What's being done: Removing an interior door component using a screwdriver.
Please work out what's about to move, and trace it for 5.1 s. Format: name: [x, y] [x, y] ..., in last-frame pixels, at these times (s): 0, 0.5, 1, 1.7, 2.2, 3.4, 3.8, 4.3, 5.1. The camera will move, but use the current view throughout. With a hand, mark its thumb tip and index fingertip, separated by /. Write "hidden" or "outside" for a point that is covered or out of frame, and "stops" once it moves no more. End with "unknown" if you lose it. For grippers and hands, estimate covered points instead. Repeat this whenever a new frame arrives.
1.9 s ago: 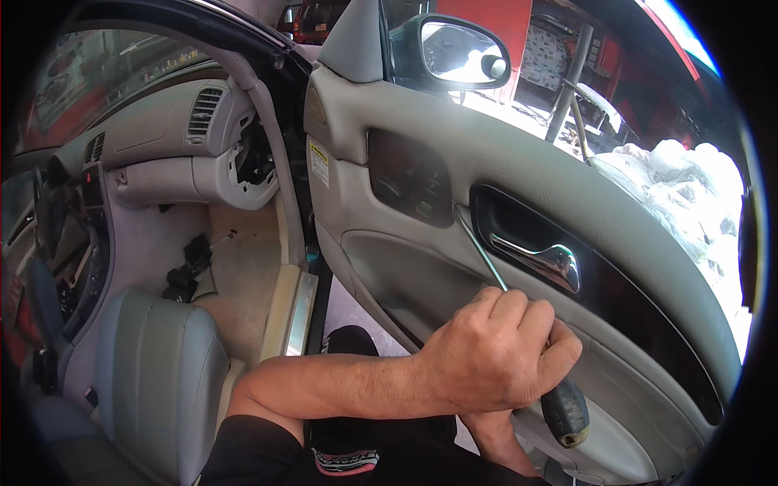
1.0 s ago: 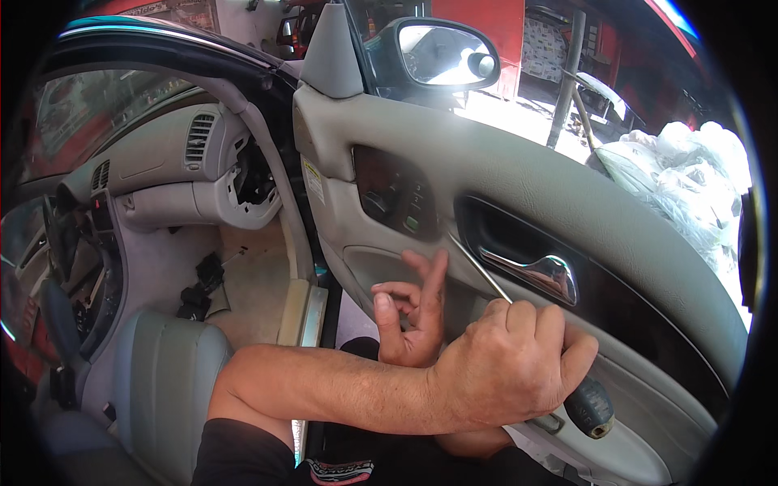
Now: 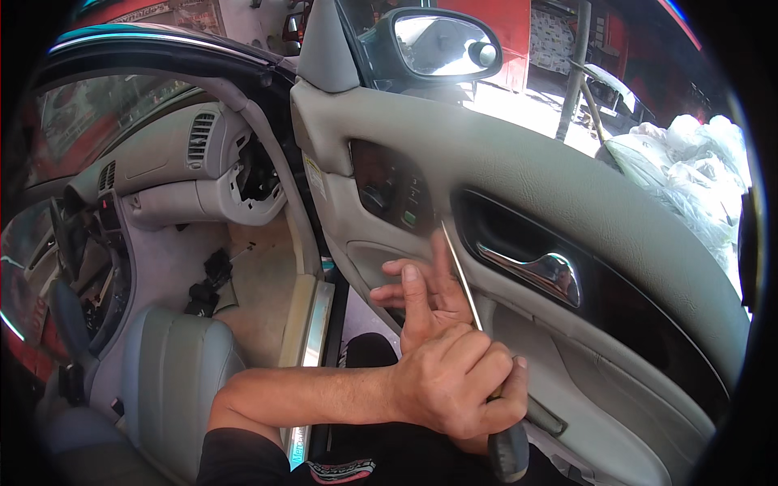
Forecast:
black and yellow screwdriver: [496, 389] [506, 378] [483, 391] [397, 411] [492, 390] [477, 379] [450, 404] [467, 390] [506, 367]
left hand: [504, 367]/[514, 367] [509, 362]/[511, 366] [500, 367]/[516, 356] [443, 359]/[440, 360] [499, 366]/[503, 356] [493, 354]/[499, 357] [473, 380]/[477, 382] [490, 368]/[490, 363] [512, 333]/[511, 327]
right hand: [411, 271]/[432, 227] [405, 266]/[429, 225] [405, 272]/[419, 231] [400, 264]/[419, 223] [411, 268]/[423, 224] [411, 273]/[429, 223] [404, 260]/[414, 226] [418, 269]/[427, 226] [436, 276]/[423, 235]

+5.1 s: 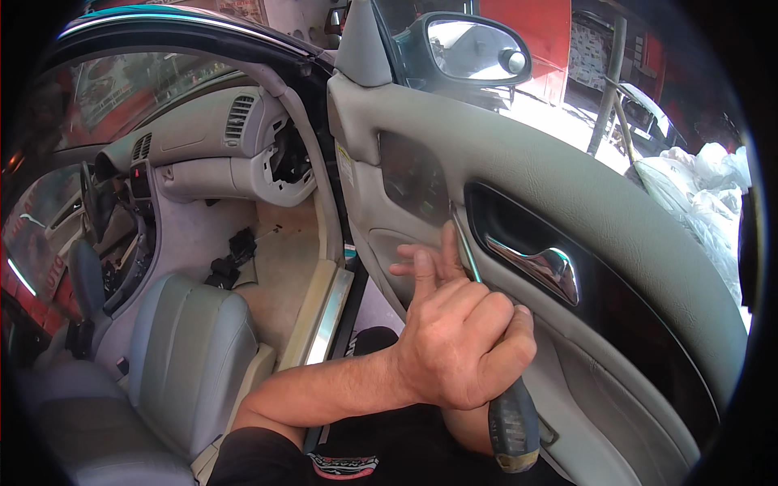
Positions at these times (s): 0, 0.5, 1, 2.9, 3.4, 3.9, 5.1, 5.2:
black and yellow screwdriver: [502, 358] [538, 349] [493, 359] [503, 371] [492, 382] [508, 363] [496, 365] [494, 362]
left hand: [511, 326]/[510, 318] [527, 316]/[534, 296] [507, 334]/[513, 312] [512, 347]/[526, 341] [505, 360]/[517, 351] [515, 335]/[524, 334] [514, 348]/[514, 349] [511, 343]/[510, 347]
right hand: [448, 266]/[440, 228] [409, 274]/[458, 236] [413, 282]/[453, 224] [409, 264]/[431, 223] [408, 264]/[427, 224] [408, 263]/[428, 224] [420, 264]/[454, 219] [434, 271]/[453, 220]

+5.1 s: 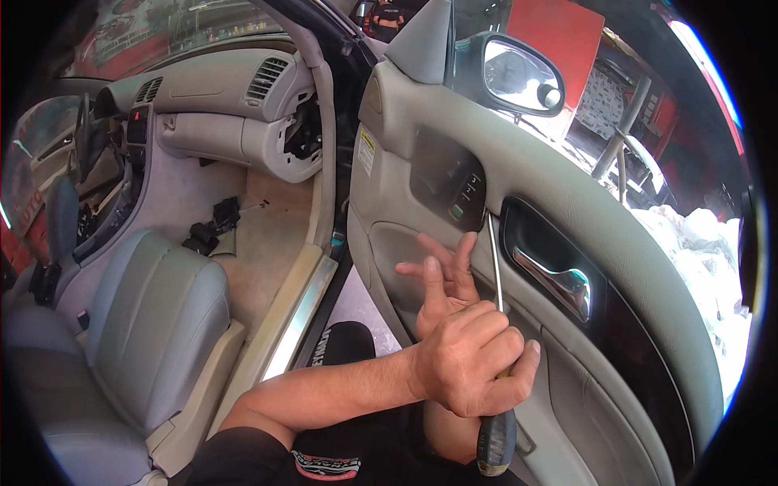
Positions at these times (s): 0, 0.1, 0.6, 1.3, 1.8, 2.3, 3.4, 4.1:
black and yellow screwdriver: [502, 371] [499, 367] [503, 359] [547, 355] [422, 361] [232, 253] [328, 248] [371, 240]
left hand: [517, 356]/[523, 356] [515, 352]/[519, 354] [531, 348]/[534, 332] [556, 330]/[548, 325] [468, 362]/[449, 338] [246, 242]/[241, 229] [326, 262]/[339, 232] [363, 248]/[375, 224]
right hand: [430, 264]/[473, 227] [446, 274]/[472, 228] [443, 272]/[486, 232] [446, 257]/[505, 226] [440, 263]/[500, 232] [453, 289]/[449, 236] [462, 199]/[447, 174] [482, 217]/[451, 147]

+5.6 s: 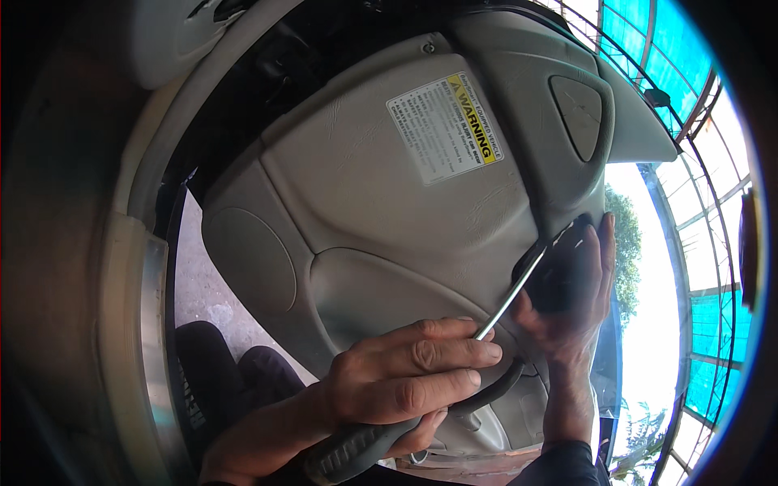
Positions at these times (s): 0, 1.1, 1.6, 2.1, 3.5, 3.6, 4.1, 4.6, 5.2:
black and yellow screwdriver: [432, 383] [363, 276] [488, 448] [622, 406] [678, 272] [658, 307] [640, 363] [674, 253] [673, 243]
left hand: [440, 395]/[474, 380] [359, 290]/[397, 237] [492, 424]/[527, 409] [584, 400]/[651, 354] [651, 279]/[654, 283] [635, 298]/[645, 295] [622, 332]/[636, 332] [650, 293]/[650, 268] [652, 280]/[651, 266]
right hand: [517, 282]/[587, 224] [496, 270]/[572, 216] [443, 362]/[506, 318] [444, 361]/[506, 311] [463, 358]/[523, 319] [473, 355]/[521, 318] [462, 350]/[500, 318] [489, 362]/[514, 344] [525, 313]/[514, 312]

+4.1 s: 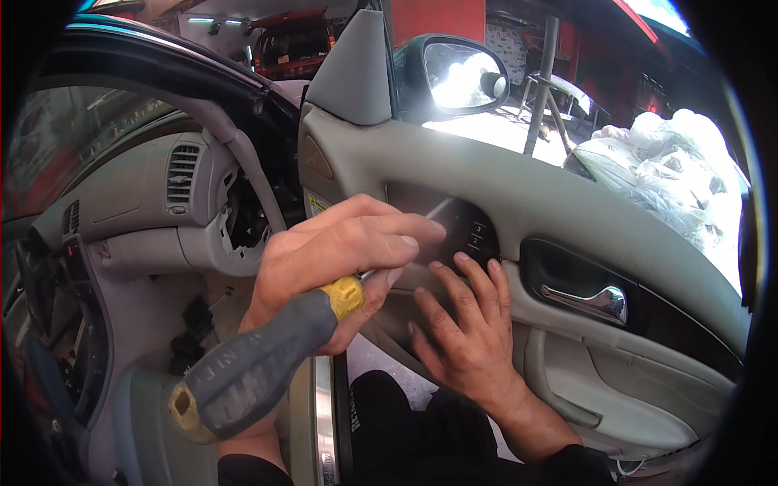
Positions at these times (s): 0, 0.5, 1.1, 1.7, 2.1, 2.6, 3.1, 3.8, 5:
black and yellow screwdriver: [342, 298] [354, 138] [369, 116] [361, 103] [362, 90] [363, 82] [360, 73] [368, 59] [370, 47]
dark seat control switch panel: [452, 227] [452, 227] [452, 227] [452, 227] [452, 227] [452, 227] [452, 227] [443, 228] [435, 223]
left hand: [399, 263]/[421, 249] [417, 183]/[408, 156] [421, 160]/[415, 148] [424, 148]/[417, 136] [427, 143]/[417, 133] [424, 133]/[417, 124] [417, 122]/[412, 115] [423, 109]/[418, 107] [428, 97]/[412, 85]
right hand: [423, 328]/[422, 293] [420, 332]/[424, 311] [384, 286]/[412, 286] [381, 331]/[385, 314] [385, 330]/[388, 312] [391, 328]/[394, 311] [396, 326]/[396, 310] [394, 315]/[406, 303] [383, 274]/[407, 275]

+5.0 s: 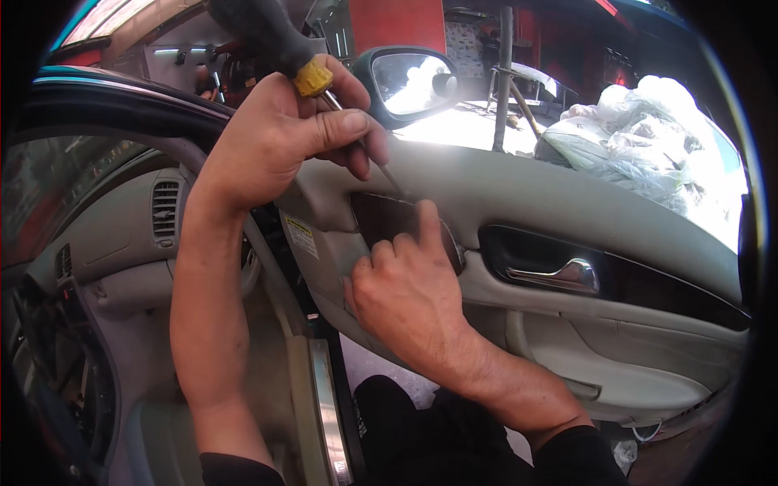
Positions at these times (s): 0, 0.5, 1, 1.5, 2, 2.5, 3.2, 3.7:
black and yellow screwdriver: [312, 77] [287, 137] [291, 107] [294, 89] [285, 91] [282, 87] [251, 264] [260, 128]
dark seat control switch panel: [401, 225] [411, 234] [406, 235] [406, 229] [426, 214] stops
left hand: [367, 114]/[355, 104] [350, 150]/[338, 143] [350, 124]/[339, 125] [349, 108]/[338, 112] [338, 105]/[324, 112] [331, 105]/[319, 112] [331, 230]/[288, 221] [330, 141]/[306, 135]
right hand: [360, 279]/[382, 277] [374, 303]/[382, 302] [356, 303]/[387, 296] [361, 290]/[390, 286] [342, 307]/[379, 315] [353, 333]/[389, 344] [359, 329]/[392, 335] [359, 330]/[396, 342]

